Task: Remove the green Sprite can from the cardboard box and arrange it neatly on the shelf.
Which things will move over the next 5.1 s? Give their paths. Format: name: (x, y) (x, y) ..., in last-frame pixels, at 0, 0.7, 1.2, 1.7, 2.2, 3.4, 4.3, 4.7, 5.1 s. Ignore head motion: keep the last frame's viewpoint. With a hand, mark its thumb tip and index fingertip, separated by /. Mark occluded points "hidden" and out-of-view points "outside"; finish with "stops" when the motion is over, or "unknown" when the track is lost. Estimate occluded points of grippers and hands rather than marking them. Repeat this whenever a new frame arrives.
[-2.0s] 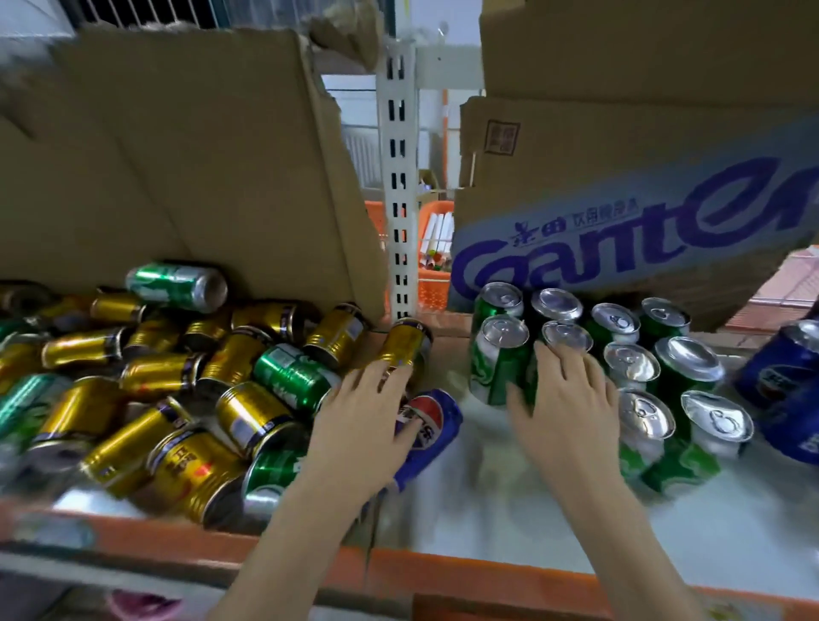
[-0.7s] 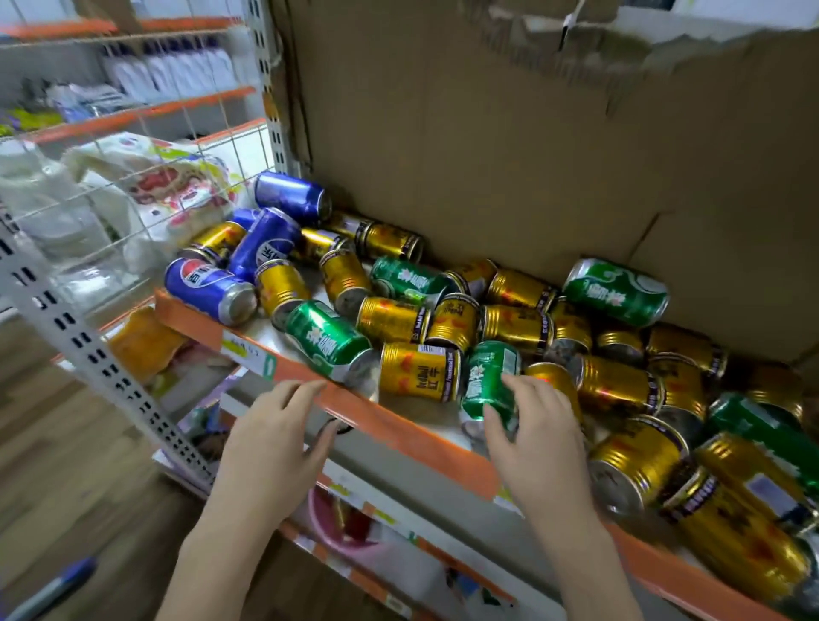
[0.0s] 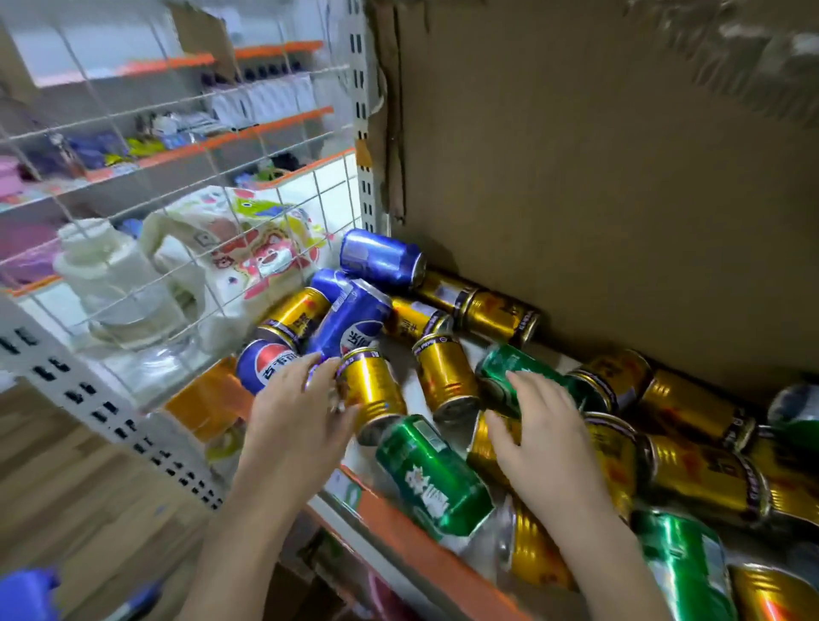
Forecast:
blue Pepsi can: (383, 259) (363, 251) (378, 230) (485, 332) (654, 448) hidden hidden hidden hidden
blue Pepsi can: (348, 320) (348, 320) (353, 312) (397, 307) (464, 299) hidden hidden hidden hidden
left hand: (352, 420)/(330, 374) (309, 329)/(309, 306) (339, 319)/(338, 286) (383, 323)/(375, 269) (480, 334)/(479, 264) unknown
right hand: (487, 409)/(505, 367) (347, 262)/(366, 218) (356, 257)/(384, 185) (448, 354)/(515, 288) (568, 448)/(707, 392) unknown

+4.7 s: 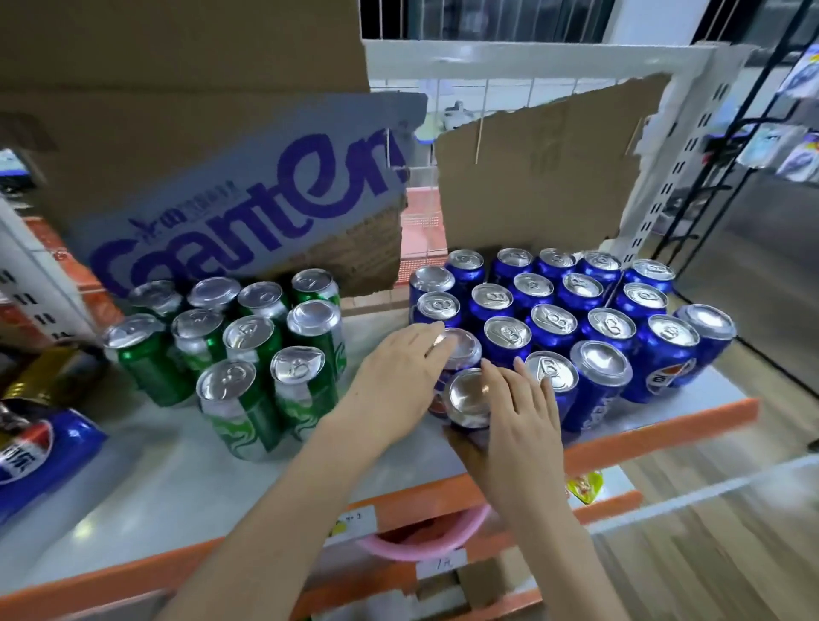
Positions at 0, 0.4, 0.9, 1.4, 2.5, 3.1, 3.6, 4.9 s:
blue Pepsi can: (470, 405) (466, 414) (472, 422) (471, 429) stops
left hand: (435, 390)/(456, 330) (412, 441)/(409, 371) (387, 513)/(376, 443) outside outside outside outside outside
right hand: (446, 430)/(485, 367) (444, 426)/(490, 374) (446, 443)/(473, 387) outside/(105, 601) outside outside outside outside

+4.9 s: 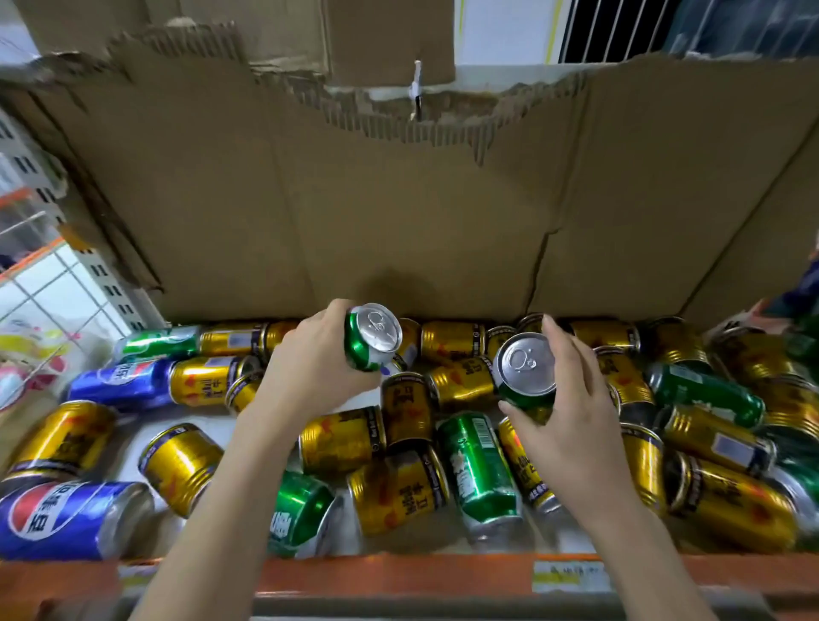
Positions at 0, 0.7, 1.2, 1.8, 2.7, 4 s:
green Sprite can: (527, 371) outside outside outside outside outside
green Sprite can: (372, 337) outside outside outside outside outside
green Sprite can: (780, 488) (780, 488) (780, 488) (780, 488) (780, 488) outside
left hand: (381, 372)/(360, 315) outside outside outside outside outside/(794, 387)
right hand: (501, 408)/(538, 317) outside outside outside outside outside

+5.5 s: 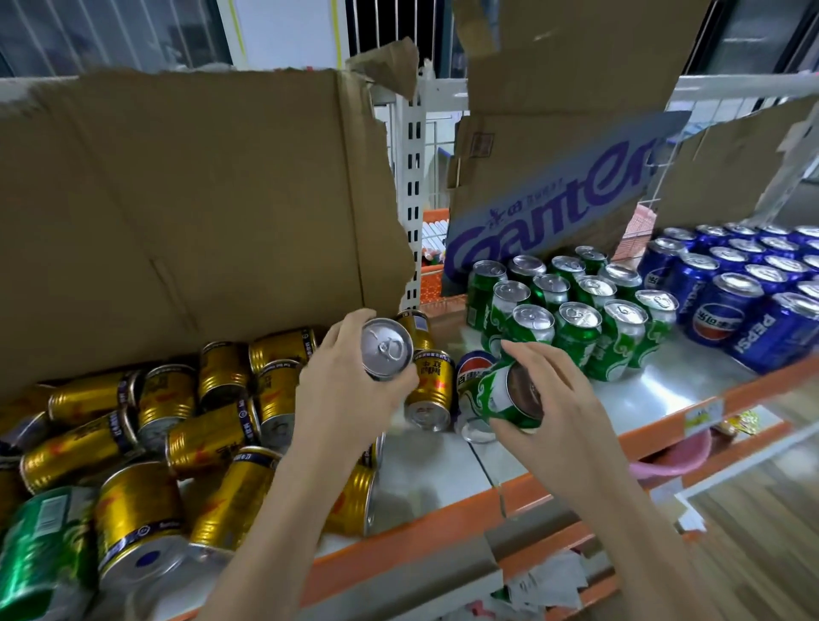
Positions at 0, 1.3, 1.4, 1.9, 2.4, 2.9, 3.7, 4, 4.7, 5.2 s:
green Sprite can: (509, 392) (657, 358) (667, 358) stops
green Sprite can: (383, 350) (605, 362) (609, 367) (614, 360) stops
green Sprite can: (49, 553) (49, 553) (49, 553) (49, 553) (49, 553) (49, 553) outside outside outside (669, 611)
left hand: (418, 363)/(380, 311) (667, 356)/(610, 323) (654, 359)/(602, 315) (387, 533)/(347, 513) outside outside outside outside outside outside/(516, 560)
right hand: (495, 420)/(500, 345) (664, 378)/(665, 329) (668, 373)/(670, 326) (477, 478)/(464, 430) outside outside outside outside outside/(35, 502) (629, 615)/(671, 526)

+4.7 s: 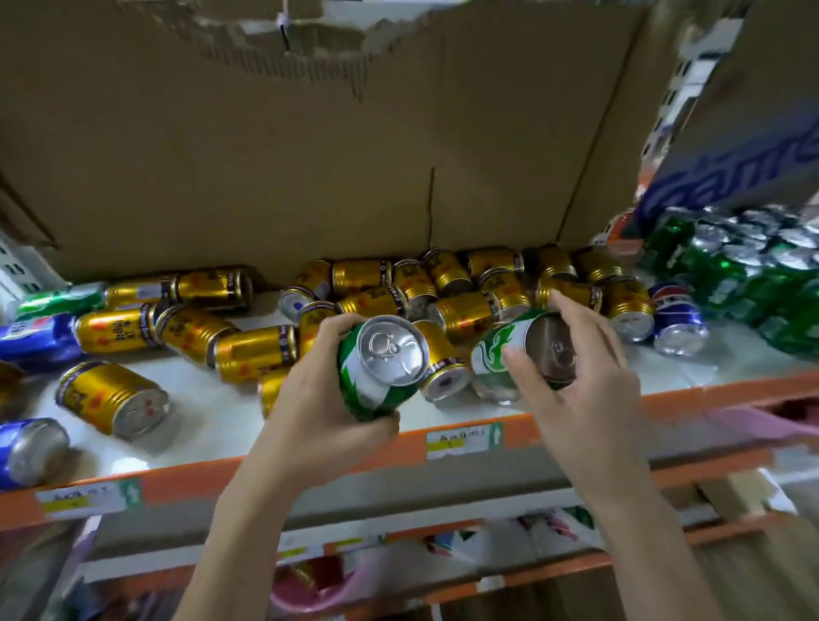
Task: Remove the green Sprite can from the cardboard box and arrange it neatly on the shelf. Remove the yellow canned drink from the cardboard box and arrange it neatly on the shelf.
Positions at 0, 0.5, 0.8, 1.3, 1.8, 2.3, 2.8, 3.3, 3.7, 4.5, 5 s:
green Sprite can: (525, 352) outside outside outside (787, 324) (771, 328) (787, 319) stops
green Sprite can: (381, 365) outside (805, 388) (754, 316) (724, 309) stops
blue Pepsi can: (31, 453) (31, 453) (31, 453) (31, 453) (31, 453) (31, 453) (31, 453) (31, 453) (31, 453) (31, 453) (44, 436)
left hand: (400, 420)/(383, 328) outside outside (808, 329)/(774, 277) (767, 317)/(748, 256) (768, 318)/(759, 252) (705, 457)/(660, 403) (539, 519)/(476, 469) outside (84, 446)/(41, 416) (88, 401)/(61, 374)
right hand: (508, 348)/(544, 289) outside outside outside (799, 303)/(792, 275) (808, 303)/(791, 286) (780, 350)/(759, 322) (581, 446)/(571, 410) (376, 527)/(374, 458) (206, 366)/(213, 326) (126, 357)/(132, 319)

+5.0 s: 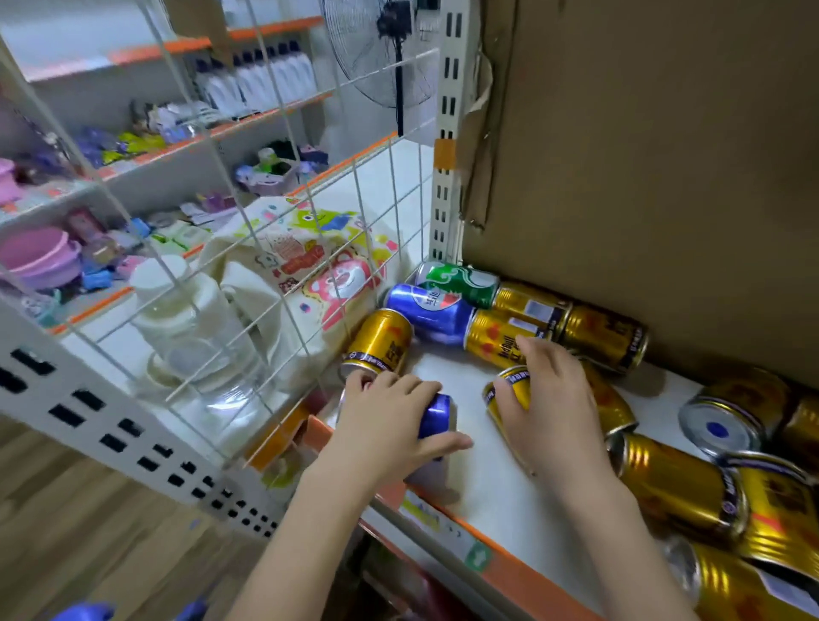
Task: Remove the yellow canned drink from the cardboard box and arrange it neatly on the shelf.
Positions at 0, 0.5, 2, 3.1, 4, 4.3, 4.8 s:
blue Pepsi can: (403, 414) (405, 428) (475, 367) hidden outside outside hidden
blue Pepsi can: (427, 312) (427, 312) (610, 387) hidden hidden hidden hidden
left hand: (476, 437)/(445, 373) (416, 446)/(423, 362) (502, 417)/(491, 309) unknown
right hand: (502, 388)/(521, 348) (463, 348)/(479, 309) (585, 399)/(666, 310) unknown

